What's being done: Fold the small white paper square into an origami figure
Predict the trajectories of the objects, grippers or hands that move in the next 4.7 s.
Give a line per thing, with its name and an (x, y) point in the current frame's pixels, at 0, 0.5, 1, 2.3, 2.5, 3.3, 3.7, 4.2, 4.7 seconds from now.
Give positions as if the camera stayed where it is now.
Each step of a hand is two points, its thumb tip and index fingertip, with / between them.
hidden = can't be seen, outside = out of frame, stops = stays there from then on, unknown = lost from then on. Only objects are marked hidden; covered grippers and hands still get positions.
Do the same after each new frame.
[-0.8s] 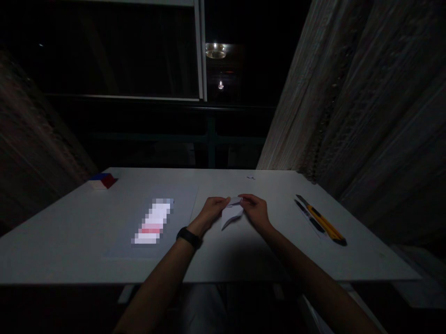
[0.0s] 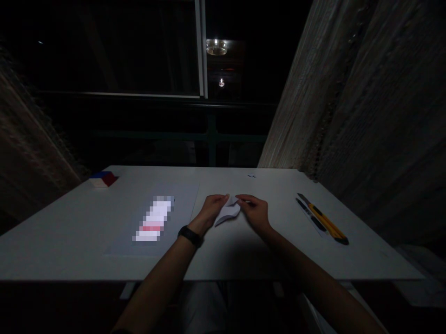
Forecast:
left hand: (230, 196)/(232, 203) (231, 195)/(232, 200) (235, 199)/(235, 203) (236, 201)/(235, 205) (236, 201)/(234, 205) (236, 199)/(234, 205) (235, 197)/(233, 204) (236, 202)/(233, 209) (235, 205)/(233, 210)
right hand: (240, 201)/(237, 198) (236, 205)/(232, 203) (233, 205)/(237, 203) (237, 204)/(239, 207) (237, 204)/(239, 207) (235, 207)/(237, 209) (234, 206)/(237, 213) (236, 206)/(237, 217) (236, 208)/(236, 219)

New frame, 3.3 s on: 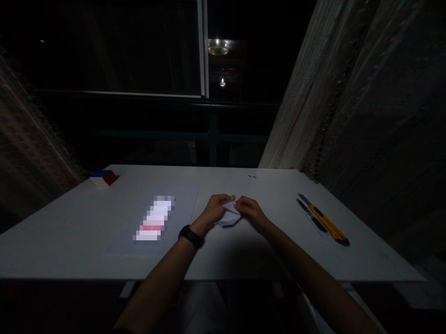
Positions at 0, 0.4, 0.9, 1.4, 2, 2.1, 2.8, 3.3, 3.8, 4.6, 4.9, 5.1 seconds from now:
right hand: (236, 207)/(238, 209) (235, 207)/(238, 213) (237, 206)/(237, 217) (237, 208)/(237, 219) (235, 209)/(238, 218) (234, 210)/(237, 217) (233, 210)/(236, 212) (236, 203)/(236, 207) (238, 202)/(238, 204) (238, 205)/(239, 200) stops

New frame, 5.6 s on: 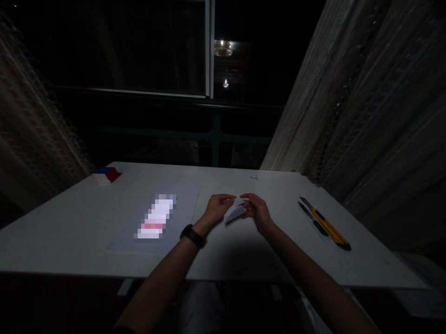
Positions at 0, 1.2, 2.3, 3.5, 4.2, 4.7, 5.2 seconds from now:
small white folded paper: (236, 210) (235, 212) (233, 215) (233, 214) (232, 215) (231, 217) (233, 221)
left hand: (235, 201)/(236, 199) (237, 201)/(239, 201) (236, 198)/(236, 209) (236, 198)/(233, 204) (235, 203)/(232, 201) (237, 209)/(232, 198) (238, 212)/(231, 201)
right hand: (248, 197)/(242, 198) (240, 209)/(242, 202) (239, 208)/(239, 211) (237, 204)/(238, 207) (238, 206)/(239, 208) (236, 206)/(237, 205) (233, 207)/(236, 208)

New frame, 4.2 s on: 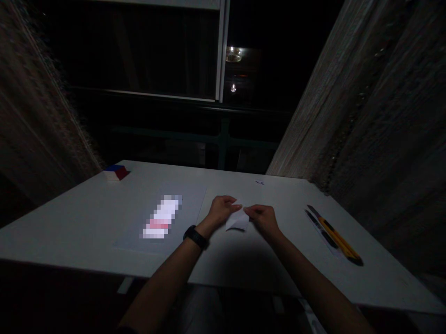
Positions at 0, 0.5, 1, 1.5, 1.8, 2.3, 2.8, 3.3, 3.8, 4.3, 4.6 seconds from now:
left hand: (242, 207)/(239, 205) (243, 214)/(239, 202) (245, 217)/(238, 205) (245, 218)/(240, 205) (244, 213)/(239, 203) (242, 204)/(239, 209) stops

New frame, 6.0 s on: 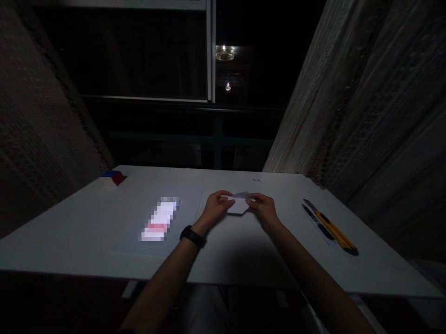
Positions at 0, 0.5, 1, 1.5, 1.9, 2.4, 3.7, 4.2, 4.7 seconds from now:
right hand: (247, 201)/(247, 196) (242, 203)/(245, 195) (242, 203)/(250, 196) (240, 206)/(240, 198) (241, 205)/(240, 197) (244, 203)/(241, 198) (240, 202)/(239, 203) (245, 201)/(238, 204) (239, 205)/(234, 204)

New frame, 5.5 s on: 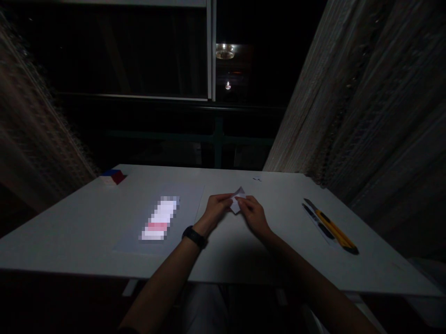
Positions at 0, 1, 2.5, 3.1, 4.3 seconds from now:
right hand: (241, 202)/(235, 199) (244, 203)/(241, 193) (240, 204)/(241, 203) stops

